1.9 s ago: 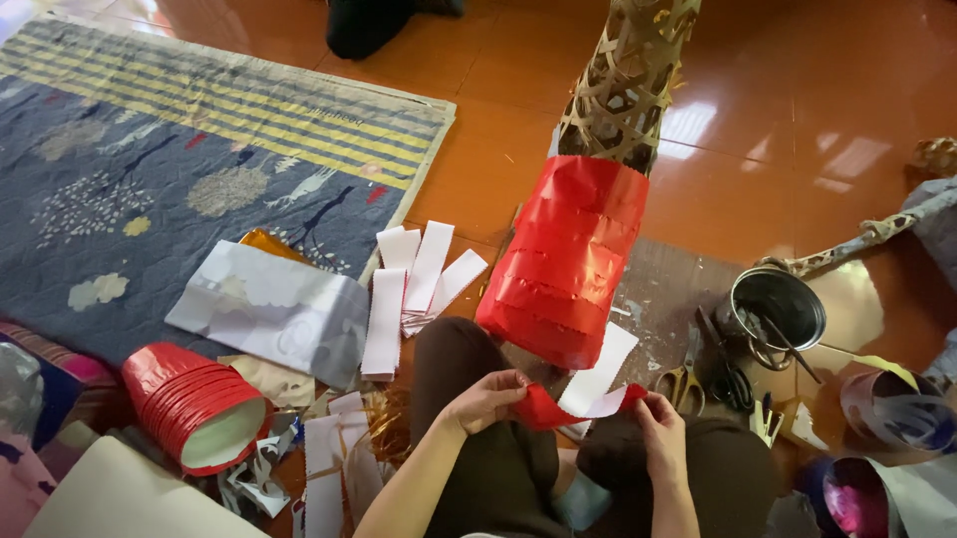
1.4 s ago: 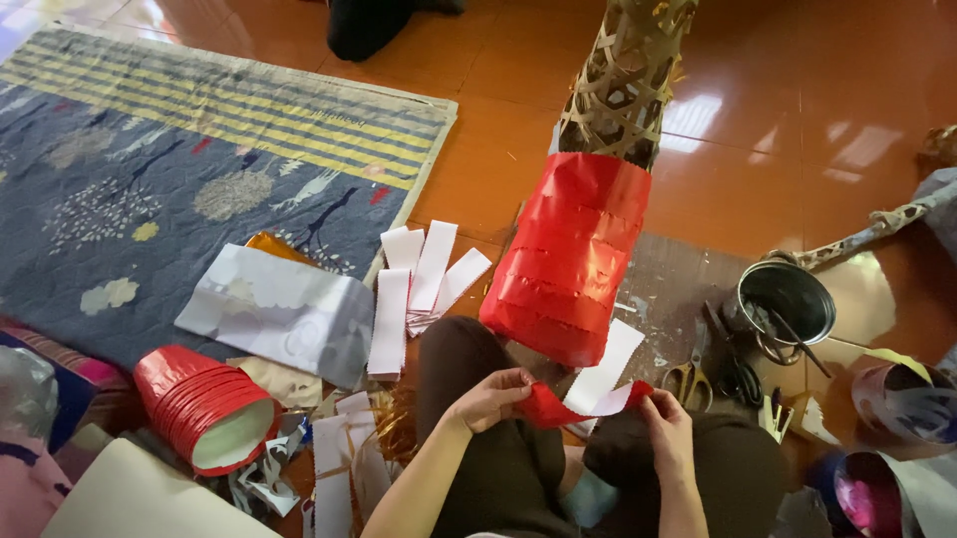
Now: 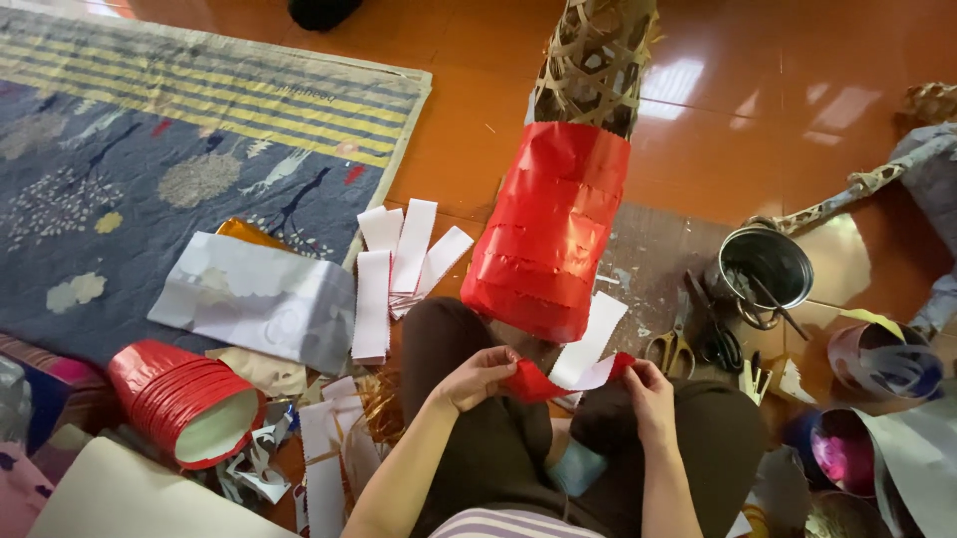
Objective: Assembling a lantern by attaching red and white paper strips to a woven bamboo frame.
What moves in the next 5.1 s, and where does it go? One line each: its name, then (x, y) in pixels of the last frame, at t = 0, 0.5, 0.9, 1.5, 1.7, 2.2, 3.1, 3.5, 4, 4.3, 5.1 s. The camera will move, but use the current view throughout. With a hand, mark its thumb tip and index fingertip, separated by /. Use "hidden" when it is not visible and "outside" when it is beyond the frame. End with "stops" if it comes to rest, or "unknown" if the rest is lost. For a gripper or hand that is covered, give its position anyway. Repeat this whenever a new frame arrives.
red paper strip with white backing: (568, 387) (567, 390) (581, 389) (584, 287) (583, 285) (580, 297) (589, 293) (581, 290) (581, 258) (586, 196) (587, 140)
left hand: (516, 366)/(514, 366) (514, 370)/(512, 368) (505, 397)/(506, 398) (508, 243)/(518, 236) (509, 237)/(516, 233) (516, 246)/(519, 243) (504, 255)/(509, 250) (499, 261)/(505, 260) (503, 229)/(504, 219) (507, 168)/(510, 159) (524, 118)/(528, 130)
right hand: (625, 366)/(622, 365) (625, 367)/(623, 365) (645, 355)/(646, 353) (690, 246)/(688, 240) (673, 240)/(671, 228) (660, 245)/(665, 233) (660, 247)/(663, 244) (656, 245)/(657, 245) (662, 217)/(664, 219) (673, 161)/(666, 165) (660, 134)/(645, 148)

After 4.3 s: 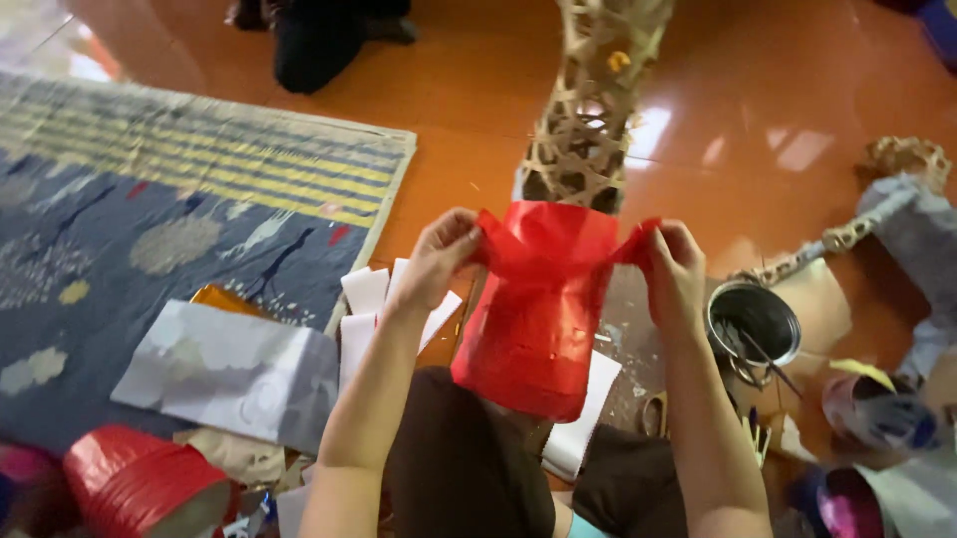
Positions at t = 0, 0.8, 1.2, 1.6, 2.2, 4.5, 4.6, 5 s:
red paper strip with white backing: (565, 260) (563, 199) (559, 199) (556, 201) (560, 213) hidden hidden hidden
woven bamboo horse frame with red paper: (562, 217) (562, 217) (562, 217) (562, 203) (568, 211) (705, 386) (709, 384) (730, 341)
left hand: (485, 233)/(487, 224) (501, 179)/(505, 190) (497, 182)/(500, 192) (502, 173)/(501, 188) (551, 172)/(545, 199) (580, 353)/(587, 307) (578, 353)/(592, 323) (508, 354)/(528, 354)
right hand: (648, 225)/(642, 229) (633, 194)/(619, 206) (624, 196)/(623, 191) (619, 196)/(621, 188) (620, 210)/(620, 196) (864, 482)/outside (845, 443)/(955, 412) (845, 368)/(870, 329)

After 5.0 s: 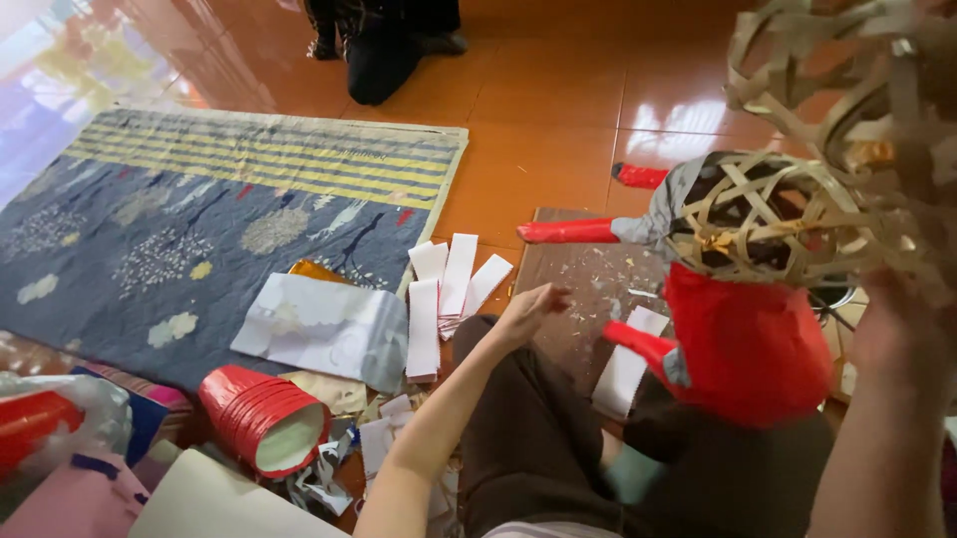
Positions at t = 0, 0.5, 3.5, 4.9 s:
woven bamboo horse frame with red paper: (755, 247) hidden (694, 273) (694, 202)
left hand: (552, 287)/(572, 292) (522, 315)/(525, 306) (554, 313)/(554, 292) (590, 338)/(578, 314)

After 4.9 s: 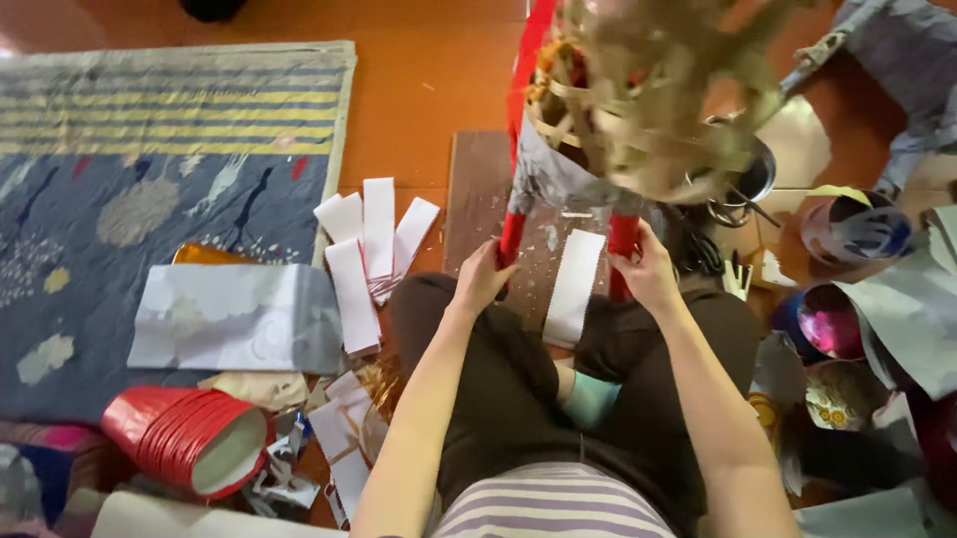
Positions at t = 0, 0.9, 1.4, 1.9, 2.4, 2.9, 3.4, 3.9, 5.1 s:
woven bamboo horse frame with red paper: (606, 105) (616, 111) (610, 99) (609, 78) (602, 78) (596, 91) (602, 88) (601, 88) (594, 94)
left hand: (519, 268)/(504, 244) (511, 256)/(497, 214) (497, 268)/(492, 257) (496, 274)/(492, 270) (495, 275)/(490, 265) (518, 237)/(477, 178) (582, 164)/(536, 58) (560, 162)/(542, 55) (623, 207)/(622, 158)
right hand: (603, 254)/(618, 220) (603, 245)/(614, 243) (617, 290)/(615, 273) (607, 288)/(613, 296) (616, 284)/(614, 287) (644, 253)/(638, 254) (736, 192)/(660, 142) (744, 116)/(612, 125) (621, 196)/(666, 155)

